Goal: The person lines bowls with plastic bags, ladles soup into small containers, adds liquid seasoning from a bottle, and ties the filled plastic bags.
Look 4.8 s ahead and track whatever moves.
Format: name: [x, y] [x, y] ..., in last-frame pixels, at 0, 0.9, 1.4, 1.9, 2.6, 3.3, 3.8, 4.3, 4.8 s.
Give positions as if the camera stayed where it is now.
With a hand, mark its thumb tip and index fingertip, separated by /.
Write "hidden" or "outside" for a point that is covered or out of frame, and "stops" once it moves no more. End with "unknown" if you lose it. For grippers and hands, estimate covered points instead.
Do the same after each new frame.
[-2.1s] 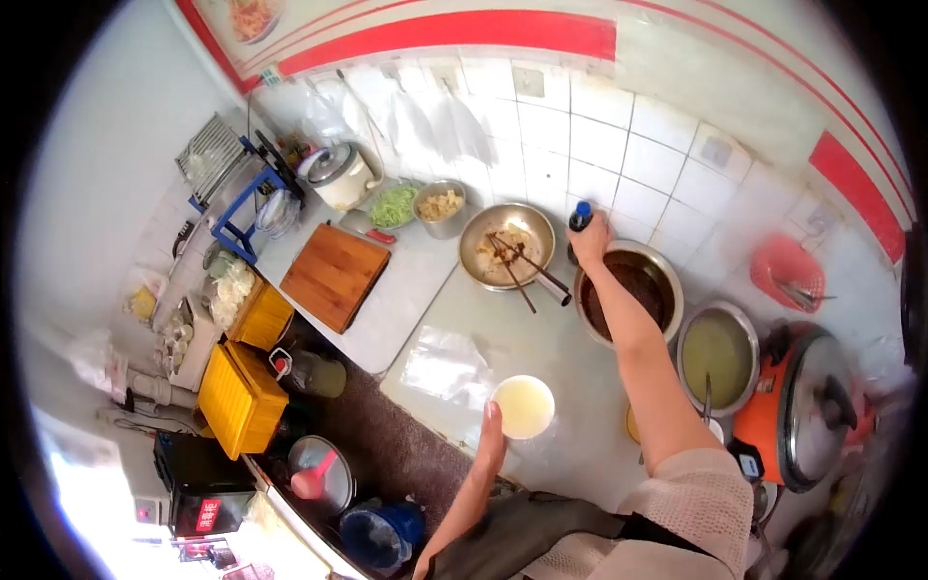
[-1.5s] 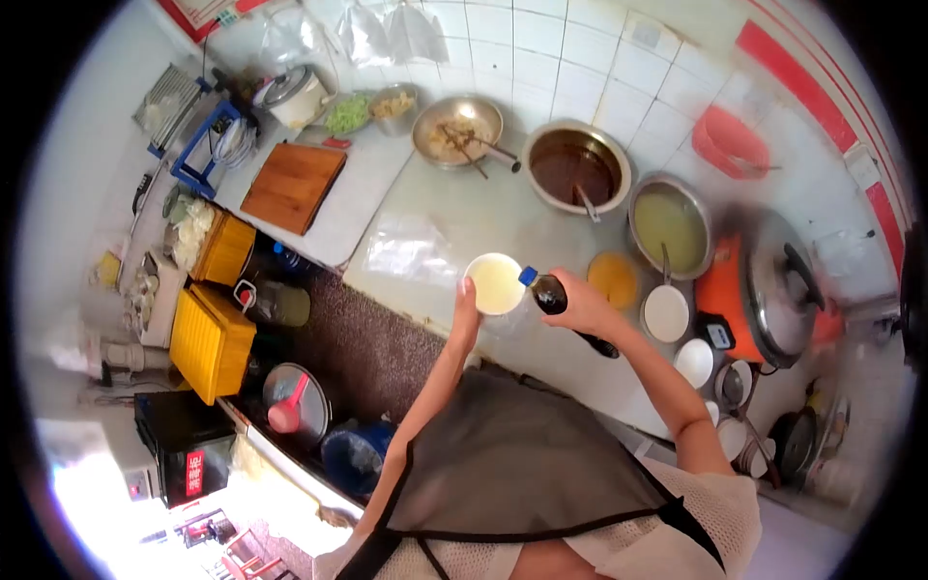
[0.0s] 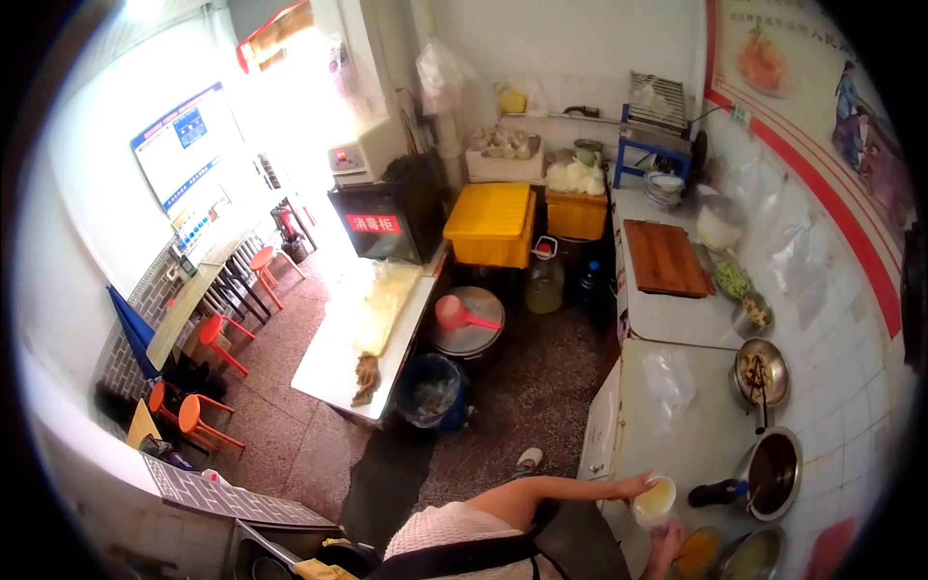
clear plastic bag: [655, 502] [684, 510] [685, 507] [679, 508] [673, 504] [662, 506] [665, 504] [652, 504] [665, 496]
left hand: [661, 478]/[664, 475] [703, 508]/[707, 503] [669, 515]/[695, 495] [664, 515]/[673, 507] [659, 513]/[659, 510] [660, 509]/[657, 509] [661, 506]/[659, 505] [666, 485]/[668, 482] [669, 488]/[671, 487]
right hand: [671, 524]/[670, 517] [717, 514]/[734, 496] [678, 498]/[684, 496] [680, 516]/[696, 498] [685, 509]/[696, 494] [671, 515]/[681, 500] [688, 495]/[696, 480] [663, 511]/[670, 498] [669, 500]/[677, 499]

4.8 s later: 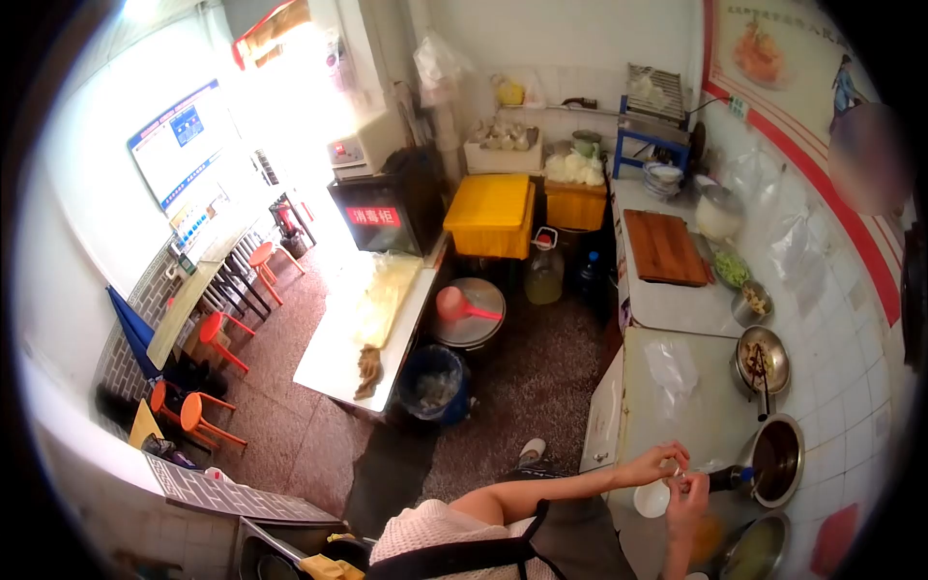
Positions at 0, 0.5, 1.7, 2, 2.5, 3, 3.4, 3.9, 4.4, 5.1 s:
clear plastic bag: [671, 481] [665, 491] [647, 489] [641, 458] [660, 377] [668, 316] stops
clear plastic bag: hidden hidden hidden hidden [681, 364] [704, 412] [690, 436] [700, 454] [664, 490] [648, 450]
left hand: [676, 473]/[678, 472] [673, 484]/[669, 481] [660, 483]/[662, 487] [650, 455]/[652, 454] [669, 325]/[669, 325] [708, 412]/[704, 412] [699, 450]/[695, 451] [674, 424]/[674, 425] [653, 441]/[653, 440] [632, 431]/[634, 434]
right hand: [676, 485]/[684, 484] [675, 484]/[683, 485] [668, 485]/[676, 483] [662, 449]/[668, 450] [700, 387]/[702, 391] [708, 423]/[711, 432] [696, 456]/[702, 460] [716, 484]/[716, 484] [695, 513]/[697, 509] [693, 414]/[704, 391]

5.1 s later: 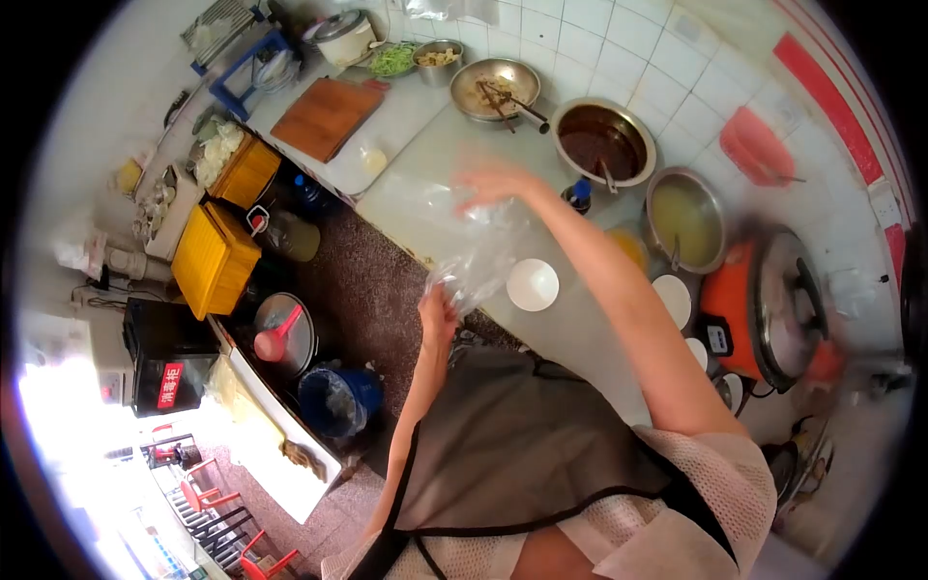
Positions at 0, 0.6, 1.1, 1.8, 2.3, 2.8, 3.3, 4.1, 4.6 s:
small white bowl: [532, 286] [532, 286] [532, 286] [531, 286] [512, 273] [507, 255] [463, 241] [496, 235] [594, 243]
clear plastic bag: [471, 275] [414, 289] [423, 287] [530, 297] [514, 280] [506, 261] [466, 253] [504, 249] [603, 263]
clear plastic bag: [471, 217] [469, 233] [453, 159] [487, 191] stops
metal soup ladle: [676, 251] [676, 251] [676, 251] [676, 251] [676, 251] [676, 251] [676, 251] [676, 251] [697, 239]
left hand: [439, 283]/[445, 281] [375, 280]/[385, 285] [382, 286]/[393, 287] [513, 282]/[504, 274] [486, 263]/[497, 253] [489, 244]/[494, 234] [441, 225]/[453, 227] [469, 218]/[494, 225] [570, 217]/[588, 230]
right hand: [462, 214]/[451, 183] [510, 229]/[509, 219] [449, 166]/[457, 136] [555, 275]/[562, 278] [561, 283]/[548, 286] [516, 259]/[524, 243] [548, 201]/[578, 187] [560, 209]/[597, 200] [710, 233]/[706, 235]

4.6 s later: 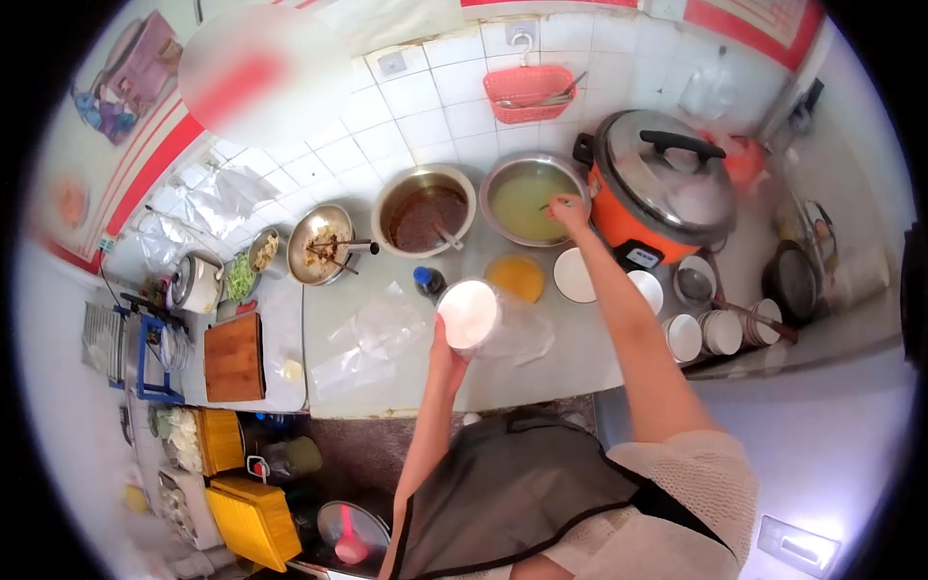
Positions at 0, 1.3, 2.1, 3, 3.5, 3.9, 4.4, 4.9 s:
small white bowl: [468, 315] [521, 248] [524, 252] [533, 278] [548, 303] [536, 287] [436, 363] [365, 403]
dark seasoning bottle with blue cap: [431, 284] [431, 284] [431, 284] [431, 284] [431, 284] [431, 284] [431, 284] [404, 316]
clear plastic bag: [489, 320] [526, 259] [529, 261] [539, 287] [552, 309] [542, 292] [451, 358] [394, 389]
metal soup ladle: [554, 206] [569, 210] [559, 241] [602, 280] [612, 287] [576, 227] [550, 234] [550, 234]
left hand: [433, 317]/[458, 307] [495, 239]/[507, 237] [498, 240]/[511, 237] [505, 262]/[520, 262] [528, 280]/[533, 280] [510, 273]/[518, 268] [421, 359]/[426, 346] [363, 394]/[370, 383]
right hand: [556, 195]/[556, 199] [578, 251]/[574, 240] [590, 280]/[583, 269] [606, 325]/[603, 315] [631, 306]/[624, 300] [590, 285]/[587, 270] [489, 290]/[499, 267] [415, 327]/[381, 327]

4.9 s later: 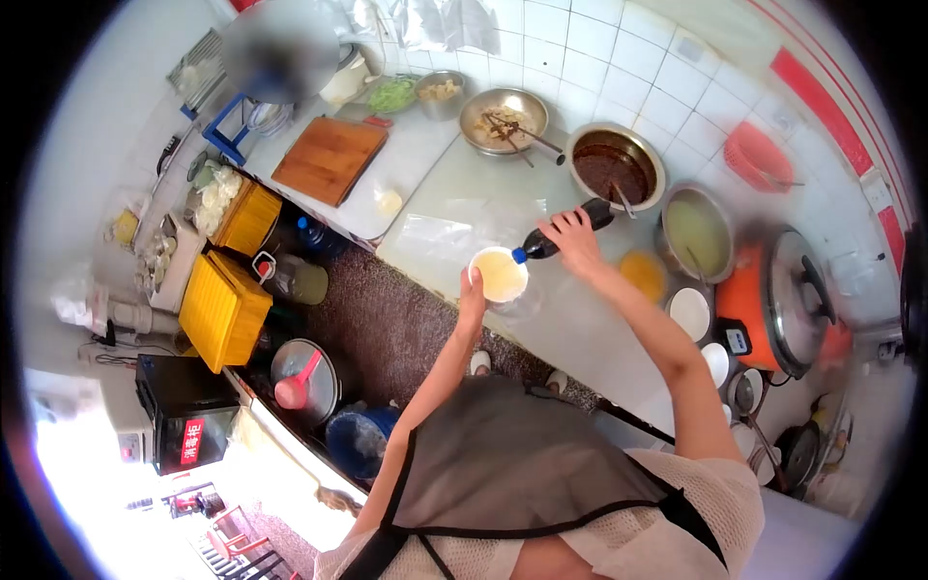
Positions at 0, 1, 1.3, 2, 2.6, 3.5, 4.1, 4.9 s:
small white bowl: [497, 275] [550, 303] [549, 315] stops
dark seasoning bottle with blue cap: [563, 232] [587, 225] stops
clear plastic bag: [502, 284] [553, 295] [554, 296] [586, 264] [574, 257] [542, 321] stops
left hand: [474, 268]/[479, 264] [541, 287]/[532, 274] [526, 280]/[517, 280] [570, 280]/[579, 254] [552, 307]/[546, 296] [534, 319]/[531, 317] [532, 317]/[527, 318] [513, 322]/[508, 323]
right hand: [566, 248]/[542, 225] [574, 290]/[575, 289] [588, 268]/[591, 266] [571, 303]/[569, 273] [564, 278]/[548, 263] [540, 317]/[530, 290] [556, 321]/[558, 321] [520, 306]/[505, 286]

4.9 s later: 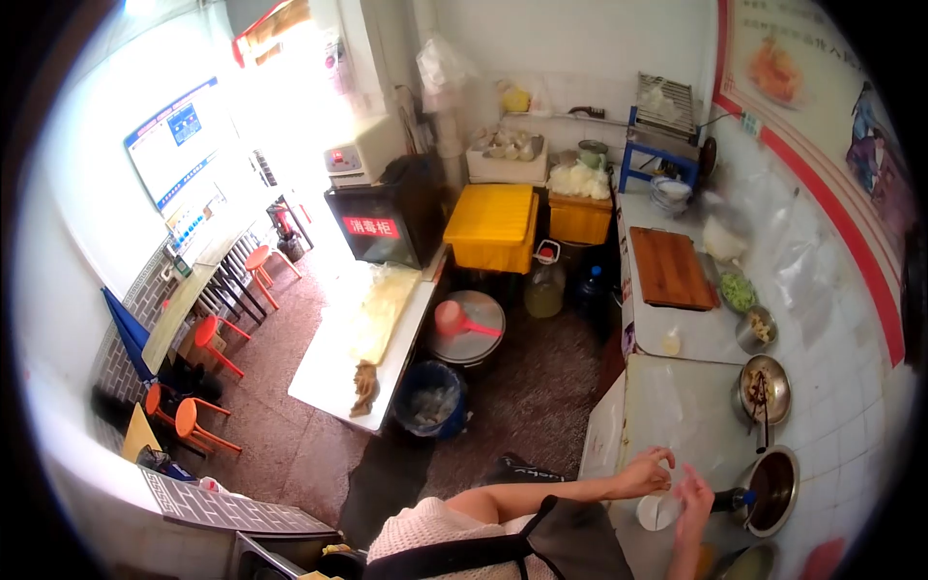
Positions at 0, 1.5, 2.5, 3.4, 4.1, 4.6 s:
clear plastic bag: [668, 503] [409, 378] [356, 359] [368, 359] [347, 379] [340, 390]
left hand: [662, 487]/[660, 484] [411, 382]/[411, 378] [355, 359]/[357, 359] [361, 353]/[372, 346] [335, 378]/[340, 376] [327, 389]/[332, 385]
right hand: [683, 484]/[688, 467] [407, 388]/[409, 381] [357, 351]/[361, 349] [356, 338]/[357, 331] [407, 343]/[399, 337] [394, 346]/[386, 341]

